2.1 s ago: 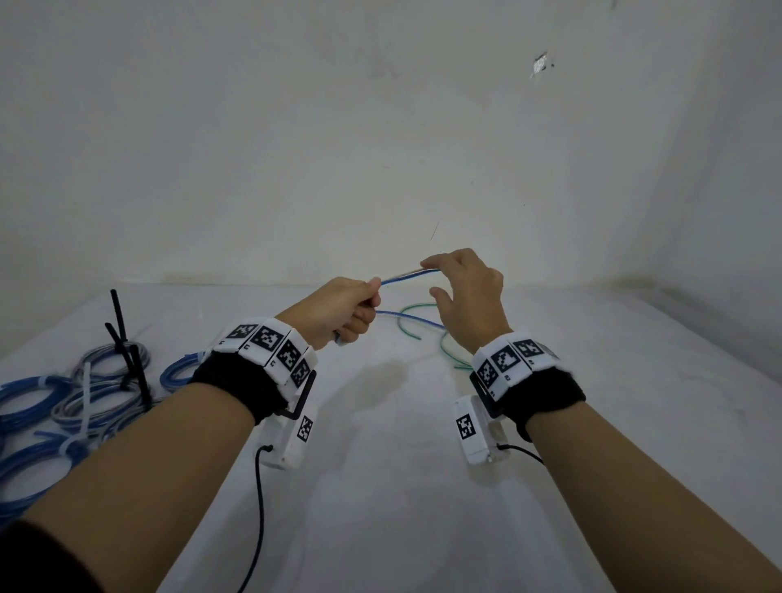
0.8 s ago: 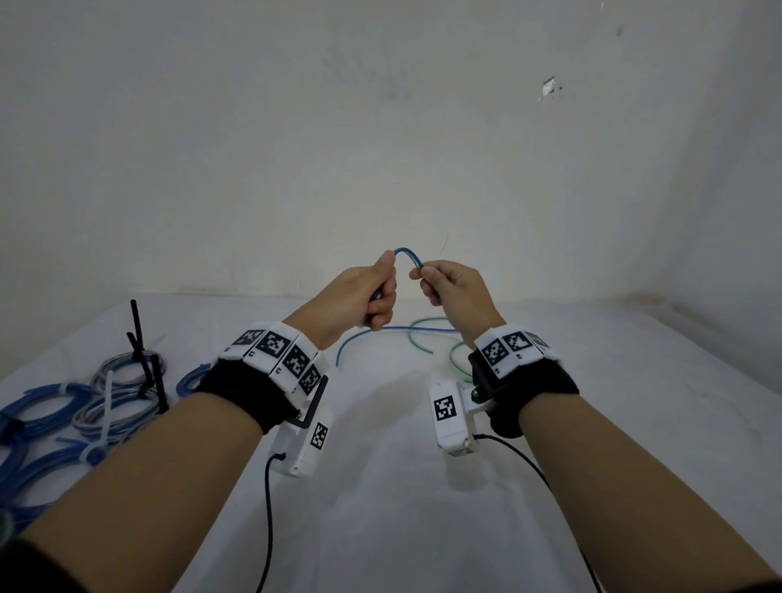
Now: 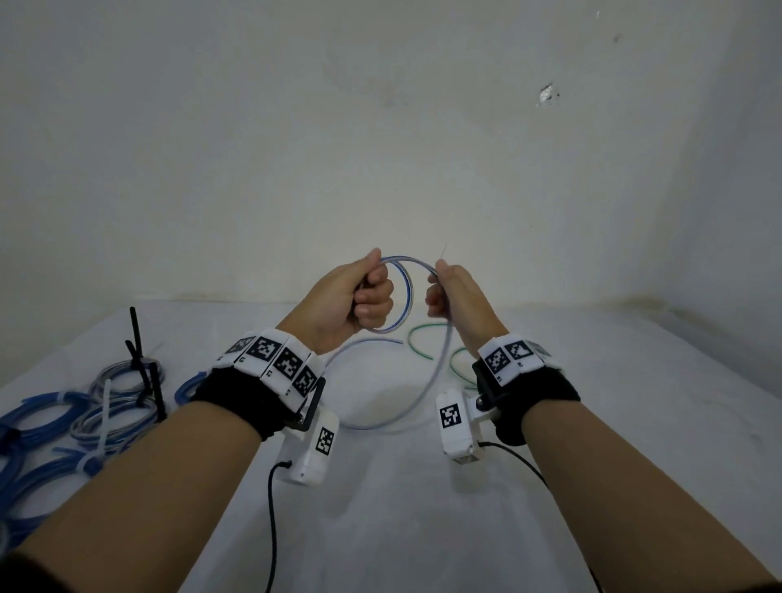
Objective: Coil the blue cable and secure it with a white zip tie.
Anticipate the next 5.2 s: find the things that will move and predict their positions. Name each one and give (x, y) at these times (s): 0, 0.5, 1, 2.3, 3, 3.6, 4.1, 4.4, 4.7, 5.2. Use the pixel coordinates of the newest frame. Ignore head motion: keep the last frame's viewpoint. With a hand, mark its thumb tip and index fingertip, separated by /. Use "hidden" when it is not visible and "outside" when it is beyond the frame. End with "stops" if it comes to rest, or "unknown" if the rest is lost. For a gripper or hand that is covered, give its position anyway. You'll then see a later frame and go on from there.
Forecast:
blue cable: (403, 281) (378, 271) (375, 291) (386, 328) (384, 307) (373, 281) (395, 314) (399, 322) (414, 336) (393, 302)
left hand: (378, 249)/(369, 280) (343, 236)/(361, 245) (393, 294)/(395, 307) (389, 304)/(391, 347) (350, 251)/(355, 293) (370, 252)/(387, 267) (390, 303)/(391, 327) (390, 299)/(401, 340) (407, 292)/(403, 324) (365, 264)/(389, 288)
right hand: (437, 261)/(428, 281) (406, 358)/(395, 352) (399, 341)/(403, 332) (402, 317)/(403, 316) (421, 318)/(418, 316) (416, 343)/(401, 333) (407, 330)/(393, 328) (435, 284)/(435, 274) (444, 299)/(465, 290) (413, 331)/(421, 325)

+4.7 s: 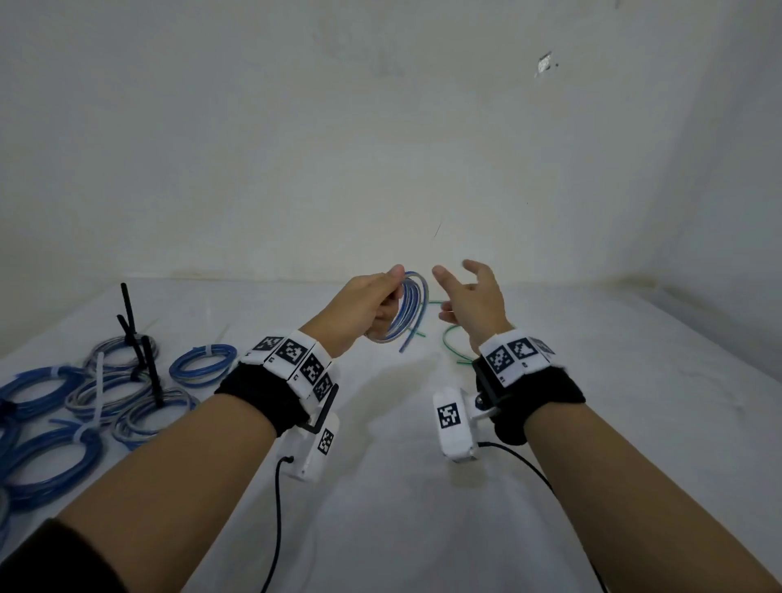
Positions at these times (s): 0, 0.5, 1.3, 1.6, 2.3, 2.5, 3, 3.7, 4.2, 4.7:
blue cable: (406, 308) (386, 275) (378, 292) (385, 272) (400, 331) (404, 330) (423, 320) (642, 348) (687, 333) (668, 328)
white zip tie: hidden hidden hidden hidden hidden hidden hidden hidden (720, 384) (702, 380)
left hand: (400, 264)/(395, 297) (357, 236)/(381, 260) (359, 234)/(382, 257) (370, 236)/(392, 271) (391, 269)/(400, 305) (394, 274)/(399, 298) (421, 262)/(433, 301) (634, 301)/(654, 328) (672, 291)/(692, 314) (653, 286)/(672, 310)
right hand: (437, 273)/(459, 264) (406, 305)/(414, 299) (387, 304)/(390, 308) (386, 311)/(398, 318) (400, 291)/(397, 279) (399, 294)/(395, 286) (442, 282)/(440, 283) (669, 307)/(667, 307) (750, 396)/(735, 389) (710, 389)/(713, 390)

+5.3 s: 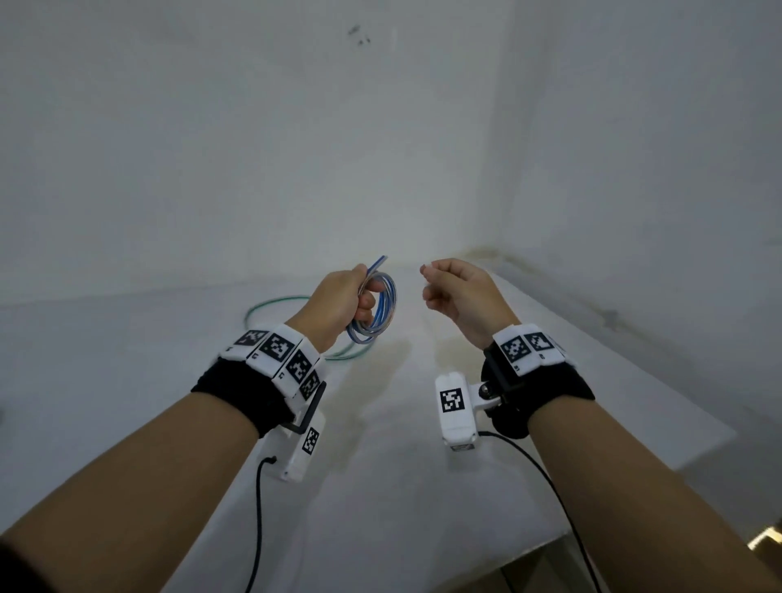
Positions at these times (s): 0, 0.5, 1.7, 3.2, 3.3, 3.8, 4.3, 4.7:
blue cable: (374, 307) (226, 323) (142, 340) (130, 358) (129, 358) (132, 361) (140, 363) (140, 368)
white zip tie: (406, 328) (250, 316) (169, 294) (142, 295) (143, 294) (148, 297) (157, 301) (152, 304)
left hand: (358, 267)/(379, 291) (209, 274)/(226, 299) (137, 295)/(158, 311) (130, 293)/(120, 304) (131, 294)/(120, 301) (126, 298)/(124, 301) (129, 300)/(134, 301) (130, 301)/(131, 302)
right hand: (421, 270)/(424, 274) (266, 284)/(266, 294) (173, 271)/(153, 292) (150, 294)/(152, 305) (150, 295)/(150, 305) (143, 295)/(137, 285) (153, 286)/(150, 285) (152, 302)/(149, 308)

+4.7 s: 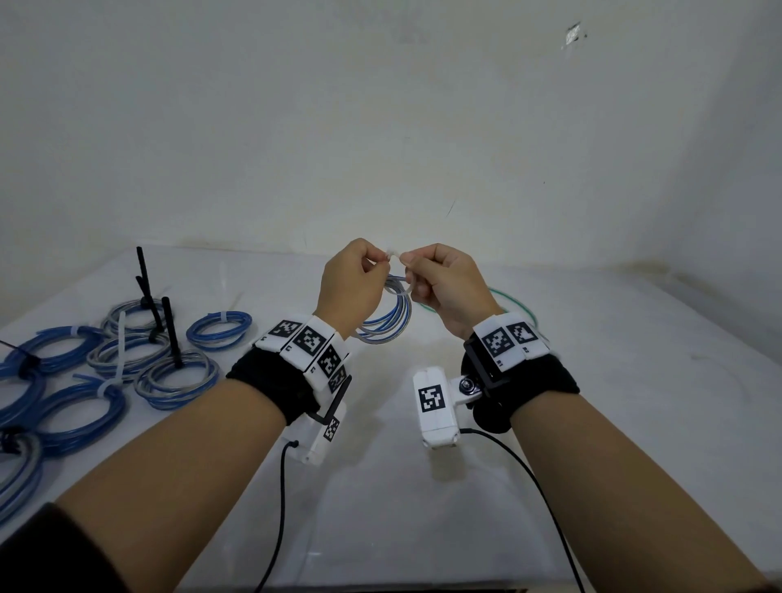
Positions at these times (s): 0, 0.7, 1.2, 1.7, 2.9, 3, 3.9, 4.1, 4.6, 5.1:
blue cable: (385, 311) (383, 313) (379, 311) (393, 325) (407, 327) (405, 327) (409, 323) (409, 327) (407, 330) (402, 315)
white zip tie: (397, 262) (399, 267) (401, 282) (405, 282) (414, 285) (412, 284) (417, 275) (418, 277) (418, 281) (413, 269)
left hand: (382, 257)/(384, 258) (387, 263)/(388, 269) (386, 267)/(391, 271) (393, 277)/(400, 284) (400, 271)/(411, 280) (397, 269)/(408, 280) (412, 271)/(414, 278) (414, 277)/(415, 279) (412, 279)/(410, 282) (412, 268)/(404, 271)
right hand: (405, 260)/(406, 263) (405, 256)/(397, 255) (402, 259)/(399, 259) (414, 246)/(414, 256) (418, 256)/(427, 260) (409, 253)/(414, 265) (414, 262)/(415, 271) (417, 267)/(420, 269) (417, 271)/(421, 277) (409, 263)/(409, 271)

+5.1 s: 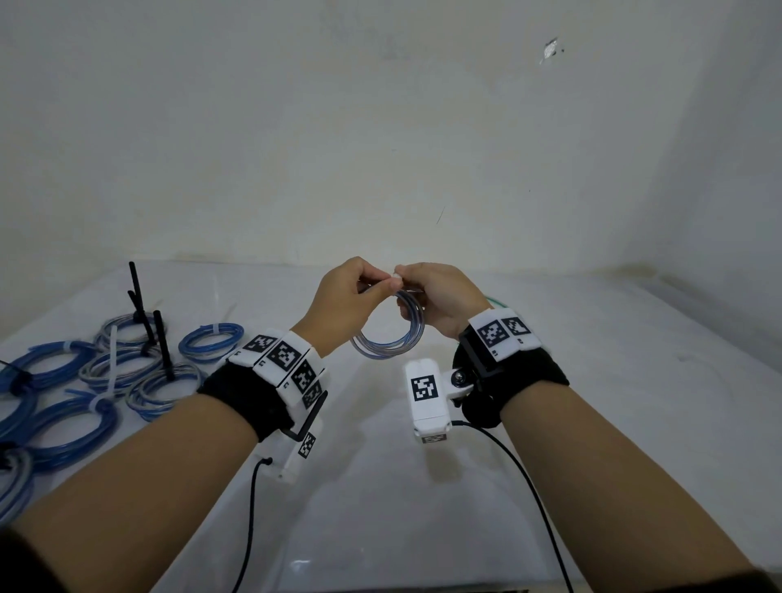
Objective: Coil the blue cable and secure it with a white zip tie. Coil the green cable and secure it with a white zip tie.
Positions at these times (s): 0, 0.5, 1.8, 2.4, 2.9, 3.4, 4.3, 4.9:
blue cable: (389, 323) (390, 321) (384, 324) (364, 301) (338, 284) (259, 282) (254, 360) (254, 360)
white zip tie: (398, 278) (395, 279) (391, 278) (364, 262) (339, 249) (264, 258) (263, 350) (263, 350)
green cable: (497, 302) (497, 302) (497, 302) (497, 302) (497, 302) (497, 302) (497, 302) (474, 291)
left hand: (397, 277)/(389, 280) (387, 270)/(384, 277) (387, 274)/(390, 279) (356, 255)/(360, 258) (332, 248)/(338, 260) (237, 271)/(255, 270) (277, 276)/(282, 283) (445, 290)/(445, 290)
right hand: (395, 272)/(395, 280) (398, 269)/(385, 278) (391, 268)/(392, 279) (388, 257)/(375, 283) (357, 272)/(335, 260) (280, 271)/(277, 283) (302, 343)/(310, 350) (485, 349)/(487, 344)

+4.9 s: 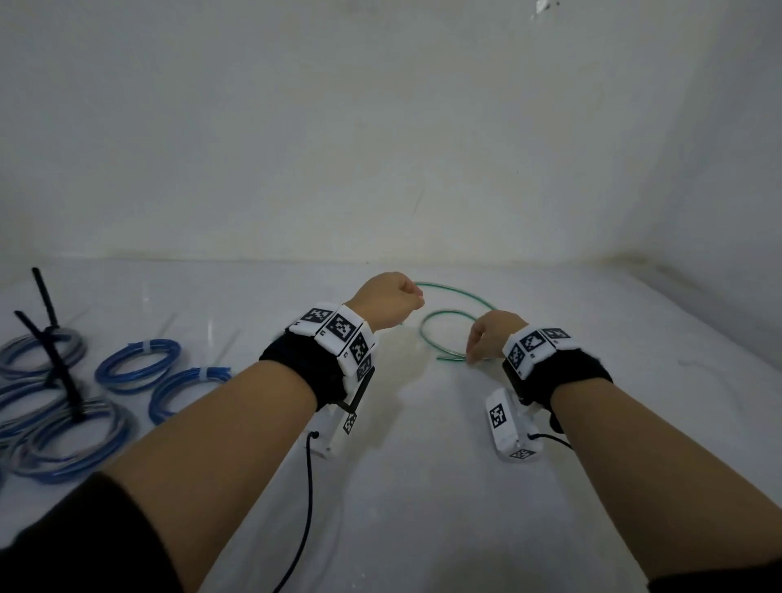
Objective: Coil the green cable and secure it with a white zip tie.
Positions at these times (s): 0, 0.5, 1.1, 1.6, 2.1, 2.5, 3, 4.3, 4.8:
green cable: (452, 318) (463, 302) (434, 298) (409, 293) (412, 278) (421, 250) (368, 274) (396, 278) (369, 215)
left hand: (422, 297)/(422, 295) (431, 279)/(436, 295) (399, 266)/(416, 294) (369, 248)/(389, 273) (384, 296)/(407, 307) (365, 202)/(388, 221) (363, 226)/(386, 237) (362, 228)/(363, 272) (279, 178)/(291, 197)
right hand: (469, 360)/(472, 353) (487, 262)/(484, 265) (456, 230)/(442, 228) (428, 229)/(421, 203) (472, 215)/(456, 218) (433, 270)/(426, 253) (378, 297)/(366, 300) (407, 260)/(401, 266) (406, 296)/(409, 286)

